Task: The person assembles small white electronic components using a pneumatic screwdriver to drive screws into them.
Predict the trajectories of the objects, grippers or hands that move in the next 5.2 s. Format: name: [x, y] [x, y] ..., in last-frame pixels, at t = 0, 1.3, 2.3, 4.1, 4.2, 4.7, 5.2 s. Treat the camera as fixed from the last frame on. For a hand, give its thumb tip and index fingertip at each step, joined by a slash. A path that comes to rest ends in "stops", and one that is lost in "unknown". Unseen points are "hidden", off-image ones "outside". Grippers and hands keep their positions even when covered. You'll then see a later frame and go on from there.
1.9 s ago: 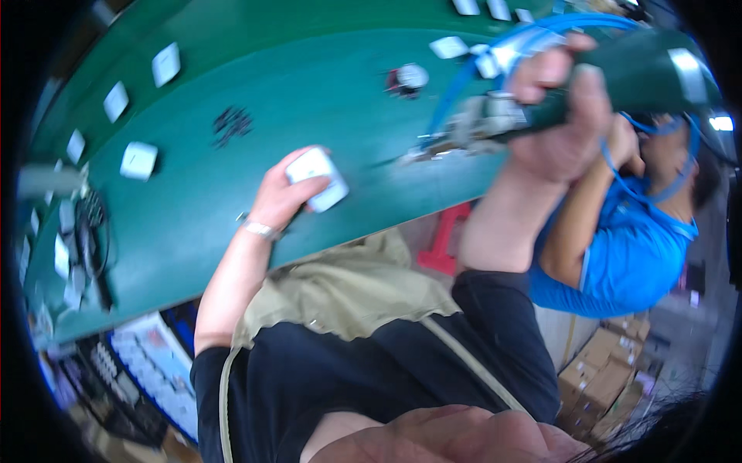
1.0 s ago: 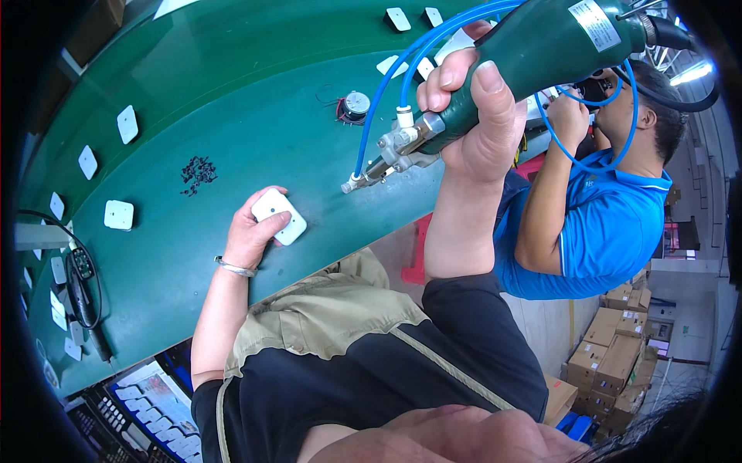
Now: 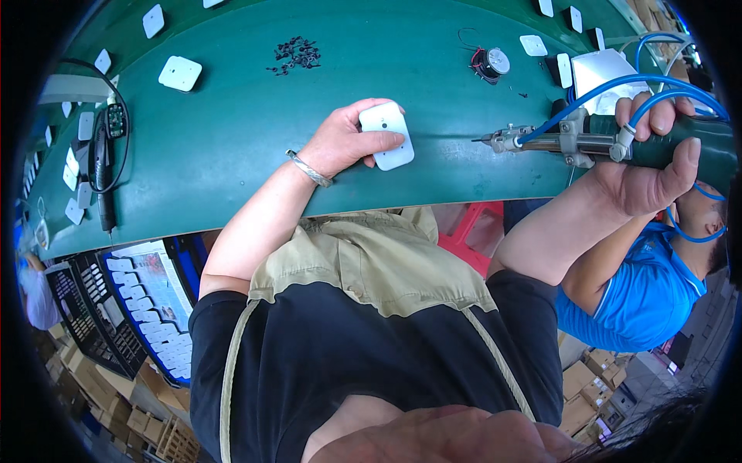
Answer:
green pneumatic screwdriver: [628, 140] [625, 137] [660, 136] [602, 124] [604, 126] [614, 136] [625, 132]
left hand: [404, 140]/[408, 115] [404, 141]/[408, 116] [392, 141]/[378, 91] [467, 270]/[484, 176] [461, 232]/[476, 156] [293, 117]/[343, 57] outside
right hand: [705, 160]/[690, 101] [695, 146]/[683, 91] [679, 129]/[675, 89] [706, 114]/[697, 91] [699, 104]/[689, 86] [688, 136]/[677, 95] [687, 122]/[676, 79]

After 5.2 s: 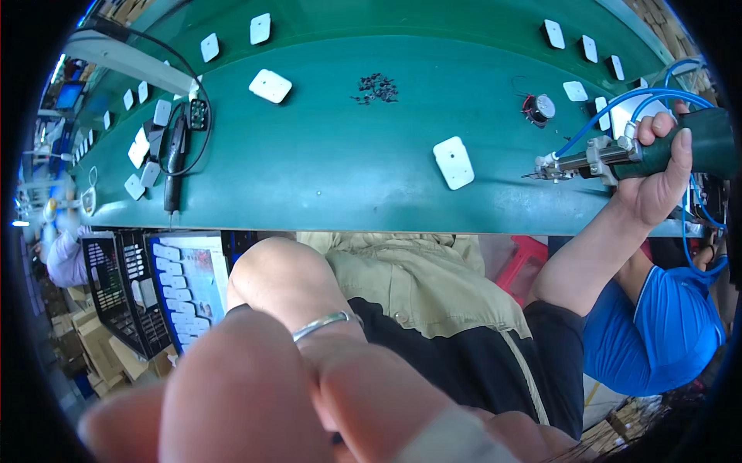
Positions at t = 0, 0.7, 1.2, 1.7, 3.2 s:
green pneumatic screwdriver: [643, 156] [657, 155] [640, 156] [643, 157] [644, 177]
left hand: [229, 444]/[197, 385] [199, 416]/[215, 417] [385, 154]/[394, 136] [405, 175]/[401, 158] [505, 195]/[511, 187]
right hand: [692, 136]/[681, 101] [685, 140]/[679, 109] [696, 142]/[681, 112] [700, 138]/[673, 126] [714, 183]/[700, 122]

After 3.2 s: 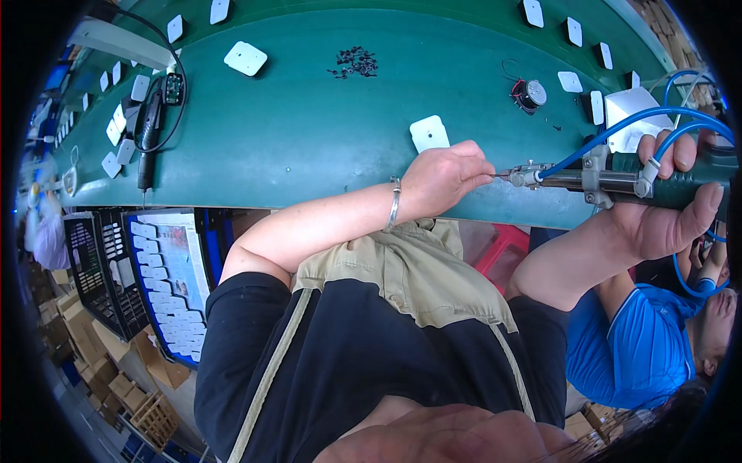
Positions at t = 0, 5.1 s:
small white electronic component: [430, 135] [475, 173]
left hand: [487, 181]/[494, 173] [481, 169]/[487, 146]

